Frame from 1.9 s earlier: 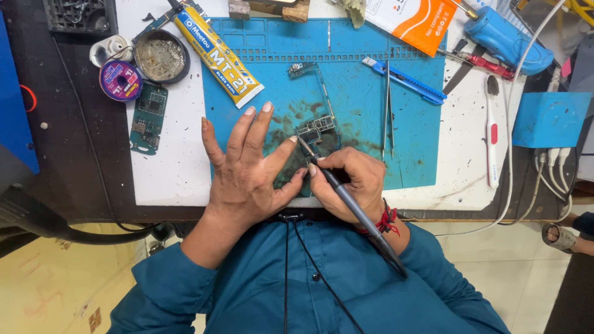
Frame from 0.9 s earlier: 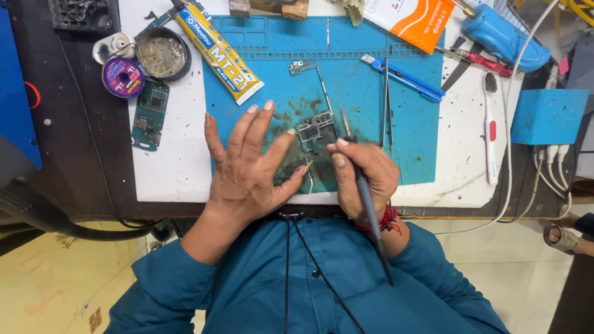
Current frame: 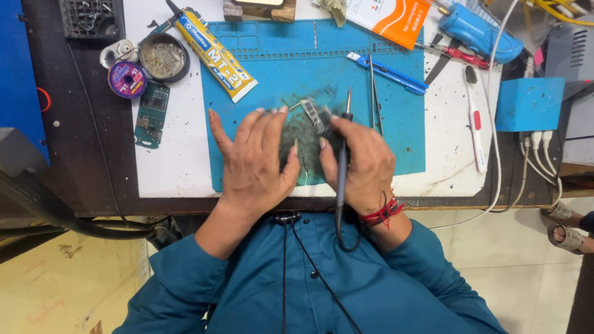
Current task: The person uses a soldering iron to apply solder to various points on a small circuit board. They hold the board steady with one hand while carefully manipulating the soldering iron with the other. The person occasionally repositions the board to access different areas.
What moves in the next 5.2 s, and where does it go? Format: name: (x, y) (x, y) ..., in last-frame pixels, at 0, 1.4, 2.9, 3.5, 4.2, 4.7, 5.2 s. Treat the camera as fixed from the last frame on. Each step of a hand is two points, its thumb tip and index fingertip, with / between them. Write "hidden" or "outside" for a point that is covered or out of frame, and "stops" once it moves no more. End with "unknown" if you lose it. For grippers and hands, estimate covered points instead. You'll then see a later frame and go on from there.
grey soldering iron: (343, 167) (348, 181) stops
left hand: (295, 149)/(283, 109) (298, 156)/(292, 132) stops
right hand: (326, 141)/(336, 117) (313, 150)/(323, 148) stops

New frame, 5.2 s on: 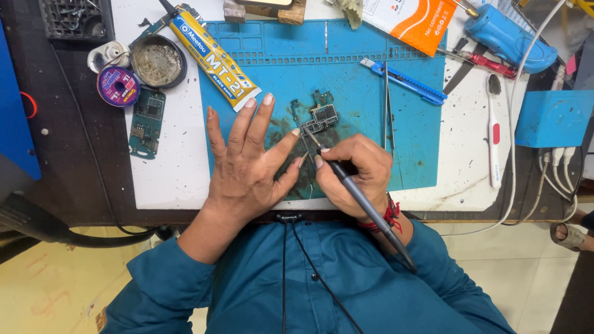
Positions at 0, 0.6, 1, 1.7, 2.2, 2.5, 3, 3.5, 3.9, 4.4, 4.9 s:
right hand: (320, 158)/(327, 156) (319, 159)/(327, 157) (319, 160)/(326, 159) (318, 159)/(326, 157) (318, 158)/(326, 157) (319, 159)/(327, 157) (319, 158)/(326, 155) (319, 158)/(326, 156) (319, 159)/(327, 157) (321, 159)/(327, 159) (321, 151)/(332, 145)

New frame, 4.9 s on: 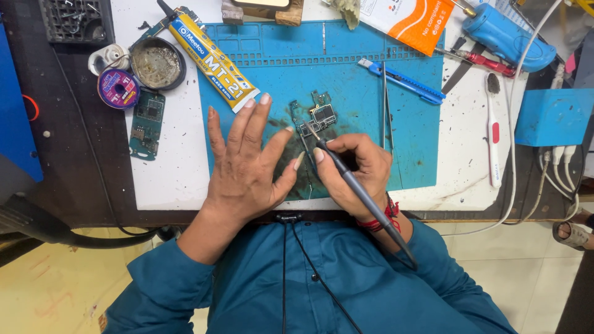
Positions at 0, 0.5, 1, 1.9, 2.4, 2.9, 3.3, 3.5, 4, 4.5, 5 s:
grey soldering iron: (357, 187) (353, 186) (351, 187) (351, 187) (351, 187) (351, 186) (350, 187) (350, 186) (350, 187) (355, 183) (330, 165)
left hand: (297, 161)/(288, 131) (299, 159)/(291, 125) (300, 160)/(291, 128) (299, 159)/(291, 127) (300, 159)/(290, 127) (298, 159)/(291, 127) (298, 159)/(291, 127) (298, 159)/(291, 127) (298, 159)/(291, 127) (297, 160)/(289, 127) (281, 156)/(278, 141)
right hand: (320, 151)/(330, 145) (315, 153)/(323, 148) (313, 153)/(321, 146) (312, 154)/(320, 146) (312, 152)/(320, 145) (313, 151)/(321, 144) (312, 153)/(320, 146) (313, 152)/(320, 144) (312, 153)/(320, 146) (321, 142)/(332, 122) (303, 152)/(321, 109)

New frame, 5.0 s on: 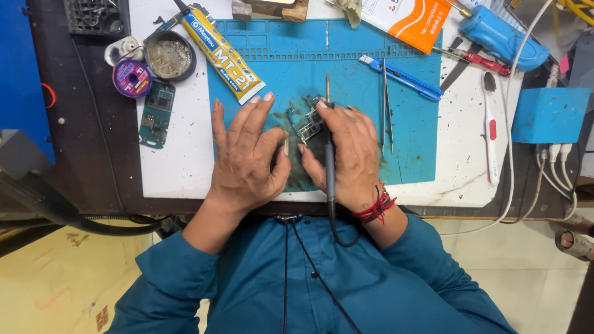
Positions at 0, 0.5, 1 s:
grey soldering iron: (330, 158) (366, 173) (375, 170)
left hand: (283, 149)/(280, 135) (288, 151)/(279, 139) (309, 157)/(300, 127)
right hand: (304, 146)/(322, 103) (340, 140)/(341, 120) (341, 141)/(349, 134)

